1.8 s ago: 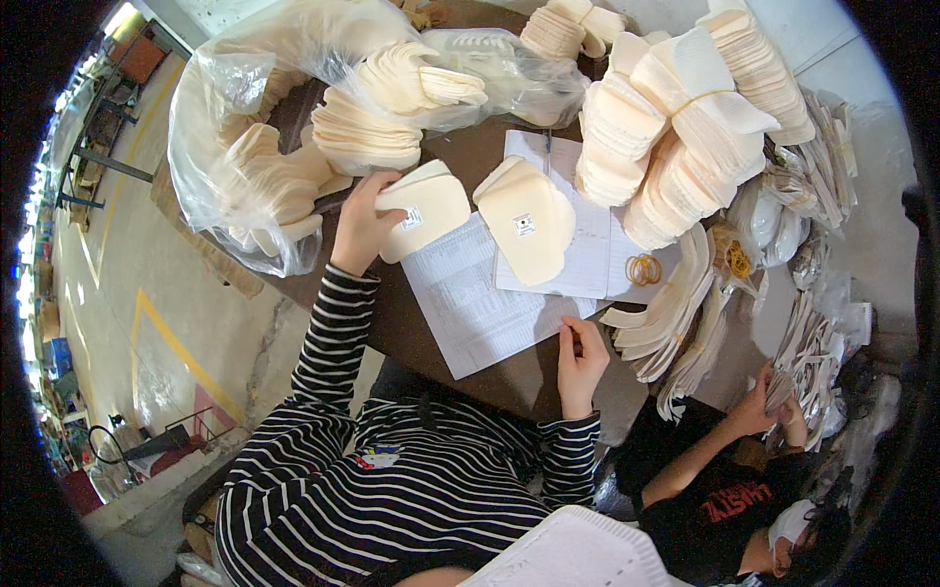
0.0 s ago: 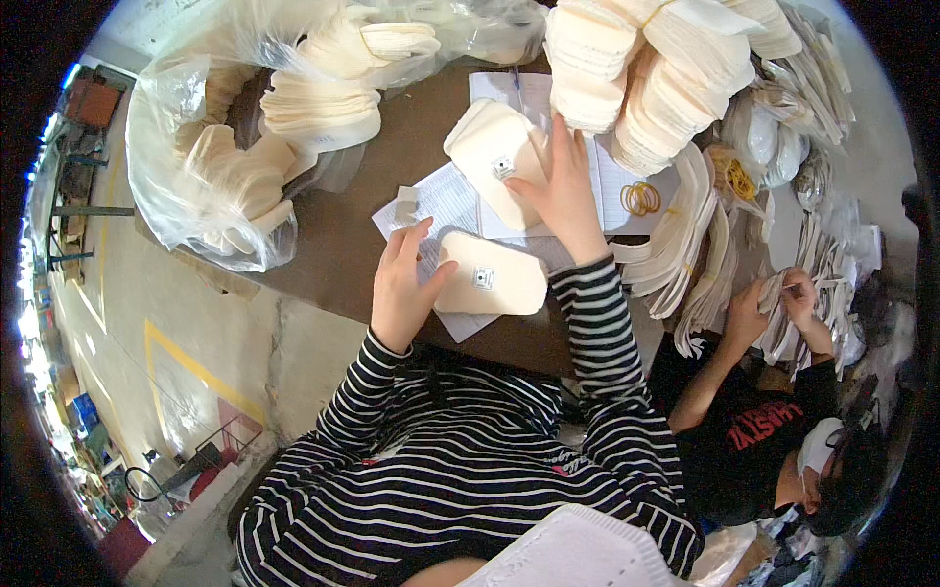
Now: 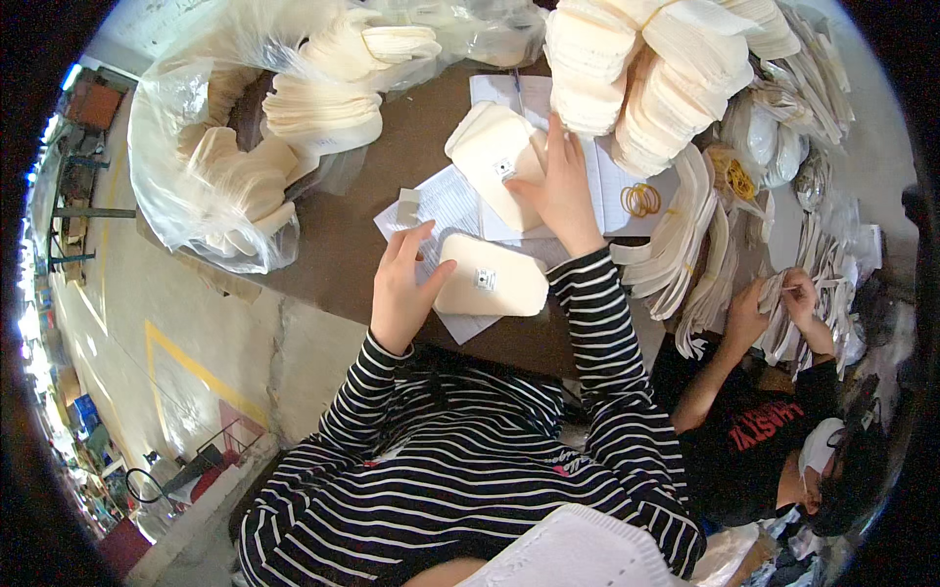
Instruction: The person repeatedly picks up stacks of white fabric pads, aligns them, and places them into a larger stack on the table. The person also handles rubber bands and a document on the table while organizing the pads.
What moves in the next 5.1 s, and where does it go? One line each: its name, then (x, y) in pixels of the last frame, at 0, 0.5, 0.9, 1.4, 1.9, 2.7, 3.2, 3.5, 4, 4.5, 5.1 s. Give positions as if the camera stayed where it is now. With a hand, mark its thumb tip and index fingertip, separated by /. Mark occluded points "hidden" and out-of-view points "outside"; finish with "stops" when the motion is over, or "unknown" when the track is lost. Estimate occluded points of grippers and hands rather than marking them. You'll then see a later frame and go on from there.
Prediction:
stack of white fabric pads: (498, 163) (487, 204) (498, 199) (493, 192) (491, 200) (492, 199) (491, 203) (496, 261) (491, 272) stops
left hand: (451, 268)/(435, 231) (465, 216)/(450, 155) (480, 218)/(474, 183) (463, 208)/(442, 172) (440, 193)/(446, 180) (461, 207)/(458, 170) (454, 206)/(455, 192) (455, 260)/(447, 215) (467, 282)/(447, 220) (495, 330)/(499, 241) (325, 141)/(324, 111)
right hand: (529, 169)/(545, 133) (522, 224)/(527, 167) (517, 228)/(548, 167) (531, 217)/(544, 189) (530, 218)/(534, 179) (526, 211)/(535, 181) (540, 216)/(535, 198) (550, 257)/(555, 225) (516, 294)/(532, 242) (506, 316)/(510, 244) (540, 292)/(536, 253)

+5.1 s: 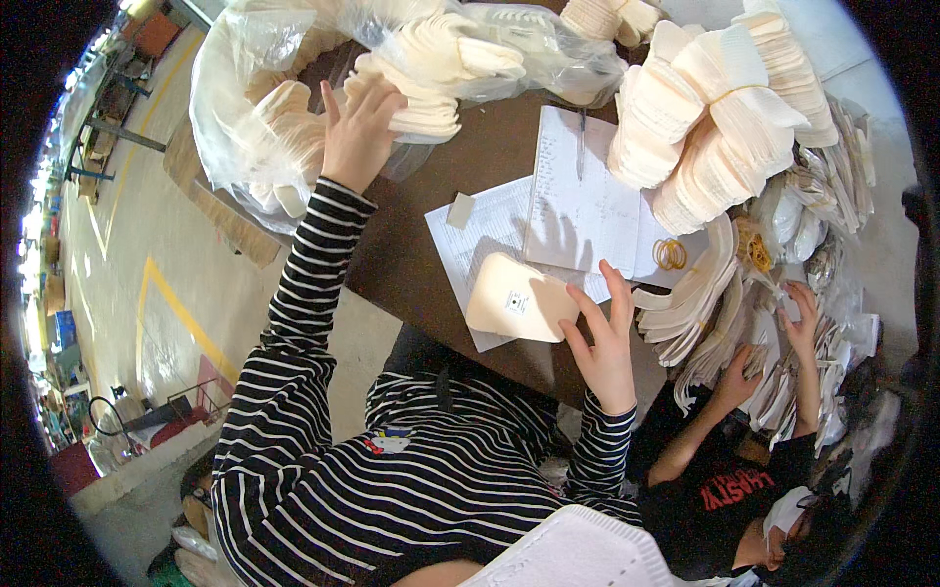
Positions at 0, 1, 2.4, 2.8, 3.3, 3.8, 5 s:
stack of white fabric pads: (408, 110) (556, 172) (546, 200) (548, 203) (548, 206) (554, 201) (565, 207)
left hand: (394, 131)/(403, 102) (529, 202)/(521, 149) (516, 212)/(505, 174) (497, 176)/(508, 178) (509, 199)/(515, 185) (523, 192)/(527, 174) (543, 214)/(538, 175)
right hand: (565, 324)/(572, 287) (571, 227)/(604, 183) (568, 234)/(593, 192) (570, 234)/(589, 200) (571, 234)/(589, 201) (580, 233)/(600, 198) (579, 239)/(602, 193)

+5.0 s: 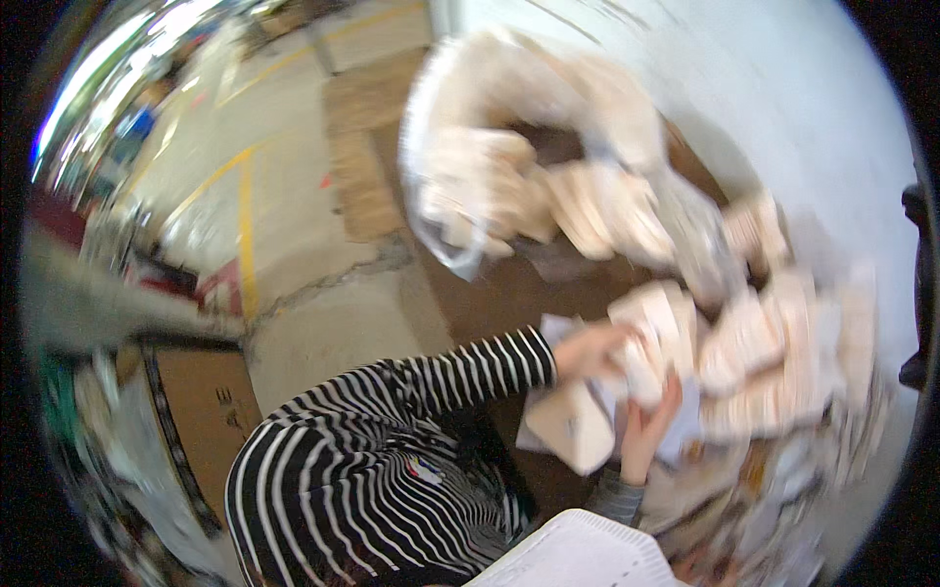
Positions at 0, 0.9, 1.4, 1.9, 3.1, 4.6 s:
stack of white fabric pads: (640, 367) (626, 359) (618, 367) (616, 370) (569, 429) (571, 422)
stack of white fabric pads: hidden hidden (650, 354) (650, 354) (650, 354) (619, 384)
left hand: (621, 363)/(635, 331) (599, 344)/(607, 320) (596, 359)/(609, 328) (594, 356)/(606, 343) (540, 404)/(547, 371) (598, 372)/(620, 355)
right hand: (635, 397)/(672, 371) (633, 399)/(655, 384) (625, 402)/(648, 383) (633, 406)/(647, 381) (590, 452)/(611, 437) (617, 415)/(639, 394)

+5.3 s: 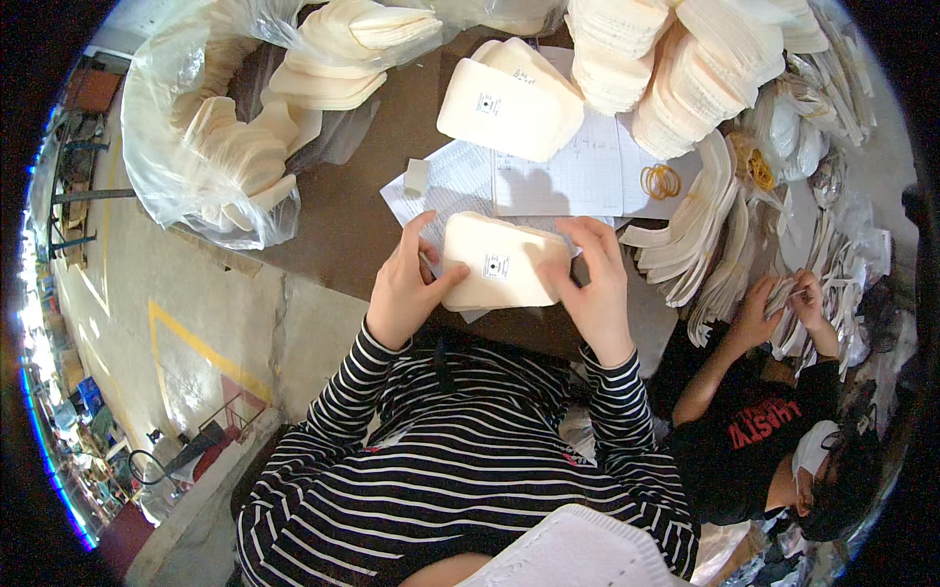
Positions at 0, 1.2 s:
thin stack of white fabric pads: (496, 110) (487, 173)
left hand: (465, 275)/(432, 214) (455, 182)/(429, 104)
right hand: (540, 278)/(556, 226) (533, 186)/(535, 165)

